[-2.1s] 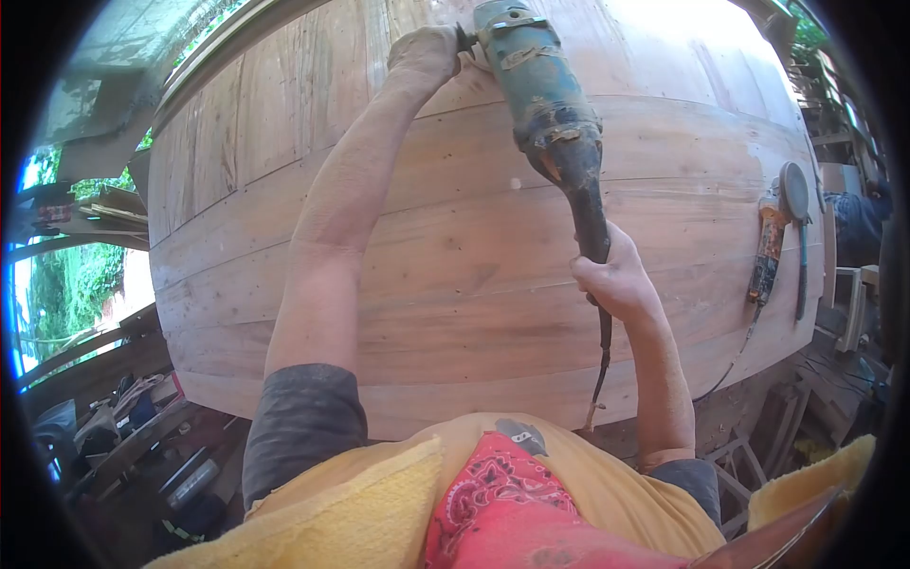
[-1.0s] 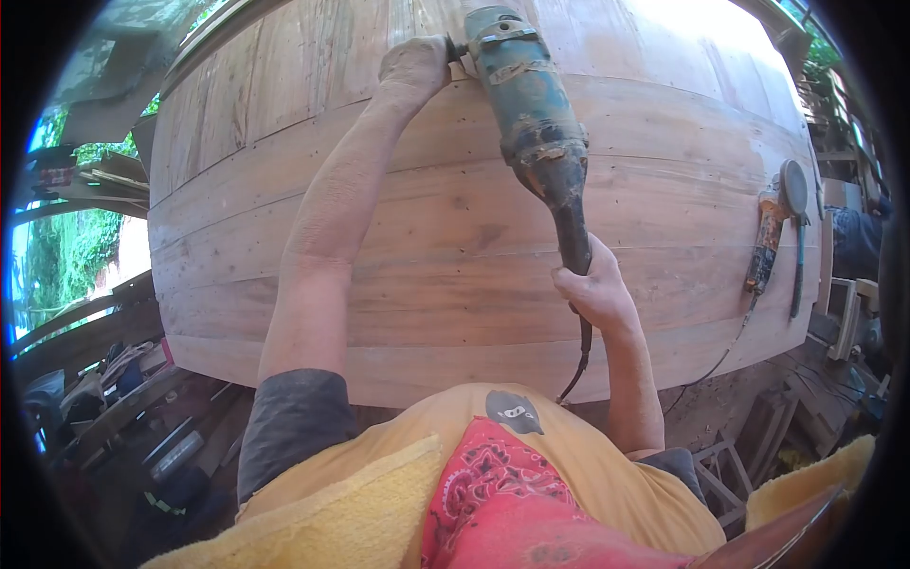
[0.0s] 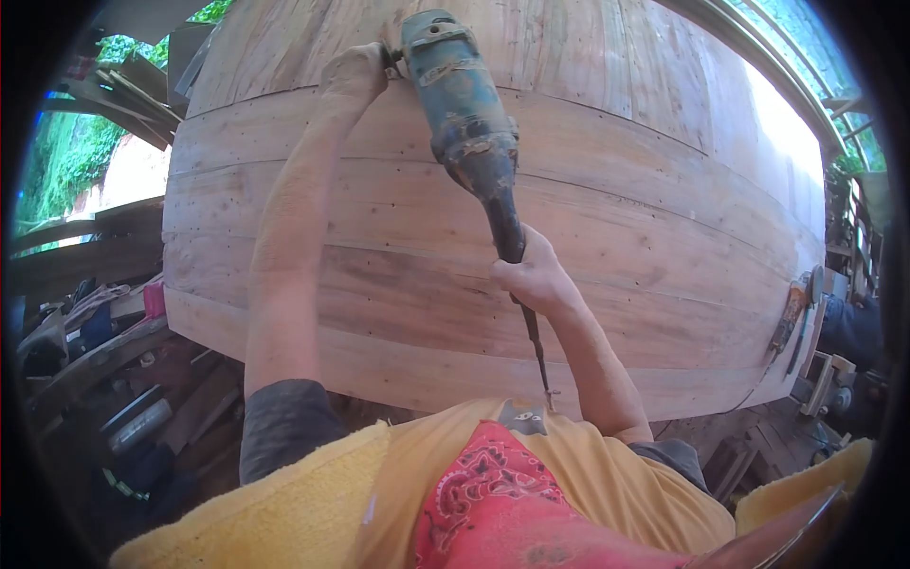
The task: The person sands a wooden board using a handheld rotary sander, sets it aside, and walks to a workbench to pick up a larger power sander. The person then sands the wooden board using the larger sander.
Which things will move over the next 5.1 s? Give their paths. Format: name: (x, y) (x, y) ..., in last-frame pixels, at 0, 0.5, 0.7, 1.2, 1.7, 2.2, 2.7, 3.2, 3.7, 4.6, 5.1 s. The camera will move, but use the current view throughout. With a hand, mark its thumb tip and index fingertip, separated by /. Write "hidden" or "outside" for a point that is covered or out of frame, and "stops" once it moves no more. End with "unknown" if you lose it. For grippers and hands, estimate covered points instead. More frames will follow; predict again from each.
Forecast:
large teal power sander: (472, 132) (600, 156) (638, 174) (604, 167) (691, 212) (716, 227) (727, 229) (699, 211) (682, 197) (712, 219) (729, 219)
left hand: (383, 66)/(382, 59) (501, 64)/(502, 58) (553, 80)/(553, 70) (519, 67)/(518, 60) (635, 102)/(634, 93) (673, 122)/(672, 113) (696, 126)/(692, 118) (657, 107)/(650, 100) (631, 94)/(621, 89) (666, 108)/(665, 103) (685, 106)/(682, 101)
right hand: (497, 266)/(502, 250) (611, 285)/(616, 273) (634, 298)/(636, 284) (608, 290)/(610, 278) (670, 320)/(672, 309) (694, 326)/(694, 309) (706, 324)/(706, 316) (704, 318)/(698, 304) (689, 310)/(683, 294) (698, 324)/(698, 313) (709, 316)/(710, 308)

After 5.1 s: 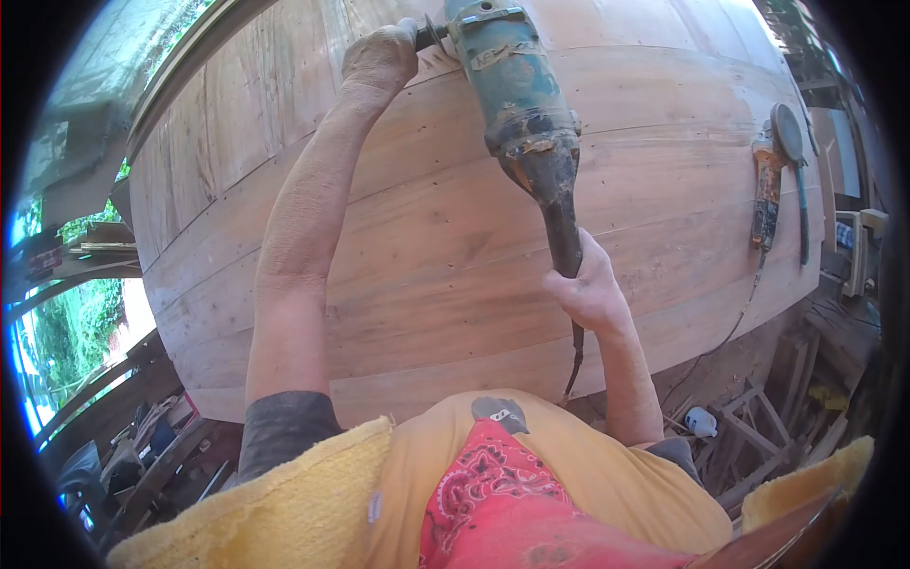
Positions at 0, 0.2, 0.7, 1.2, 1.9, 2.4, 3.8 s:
large teal power sander: (529, 125) (513, 130) (520, 110) (525, 125) (405, 89) (561, 55) (499, 67)
left hand: (401, 43)/(402, 38) (386, 55)/(387, 52) (393, 42)/(397, 38) (392, 52)/(393, 46) (295, 90)/(293, 83) (419, 13)/(424, 3) (349, 37)/(353, 29)
right hand: (551, 273)/(559, 257) (544, 277)/(551, 260) (550, 260)/(552, 239) (556, 271)/(564, 253) (500, 177)/(509, 162) (614, 177)/(613, 166) (547, 173)/(551, 162)

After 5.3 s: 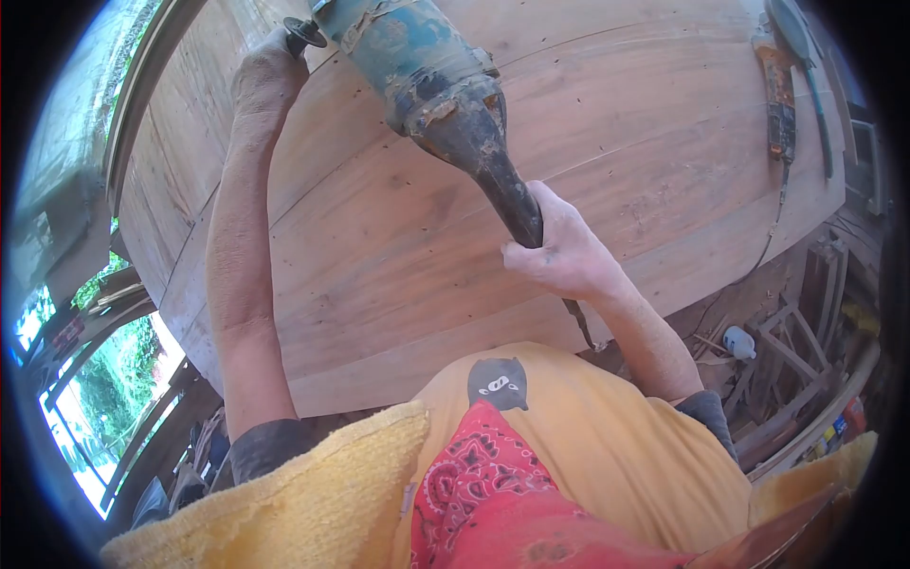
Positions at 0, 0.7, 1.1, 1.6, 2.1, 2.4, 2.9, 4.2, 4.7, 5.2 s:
large teal power sander: (438, 88) (484, 77) (443, 99) (431, 88) (450, 122) (398, 107) (345, 159) (297, 177) (459, 92) (439, 109)
left hand: (297, 44)/(290, 43) (333, 20)/(323, 14) (300, 56)/(292, 48) (296, 55)/(287, 46) (300, 70)/(304, 59) (263, 85)/(269, 71) (233, 137)/(234, 131) (212, 174)/(211, 168) (306, 46)/(313, 35) (290, 64)/(289, 59)
right hand: (511, 242)/(516, 209) (548, 243)/(554, 220) (528, 248)/(535, 224) (526, 238)/(531, 213) (518, 276)/(522, 248) (473, 258)/(472, 229) (427, 290)/(429, 262) (375, 285)/(386, 265) (510, 252)/(516, 233) (495, 267)/(502, 241)

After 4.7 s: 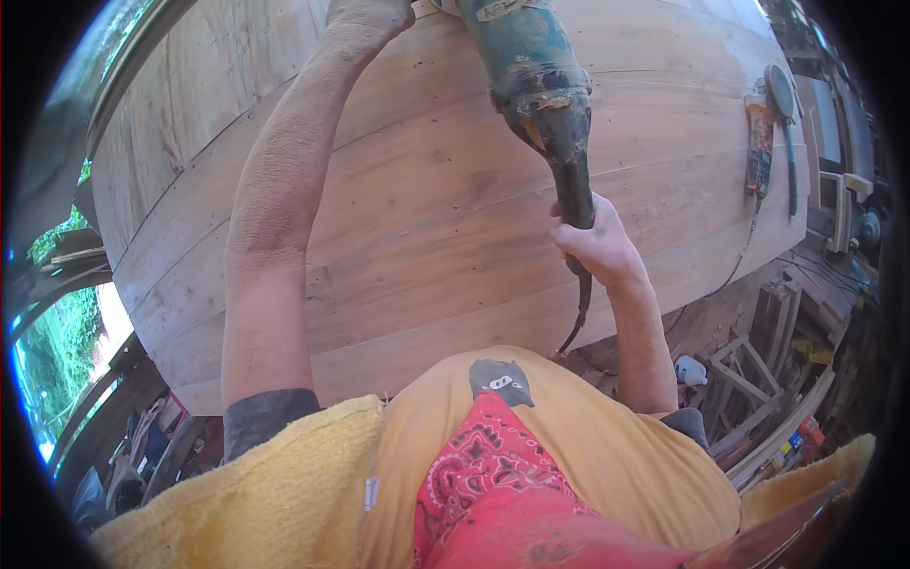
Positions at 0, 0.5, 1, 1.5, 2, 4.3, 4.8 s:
large teal power sander: (537, 85) (504, 98) (563, 79) outside (561, 9) hidden hidden
left hand: (392, 4)/outside (361, 19)/(358, 15) (415, 1)/outside outside outside unknown
right hand: (555, 232)/(557, 218) (536, 245)/(540, 225) (594, 221)/(592, 207) (627, 91)/(628, 85) (622, 112)/(621, 103) unknown

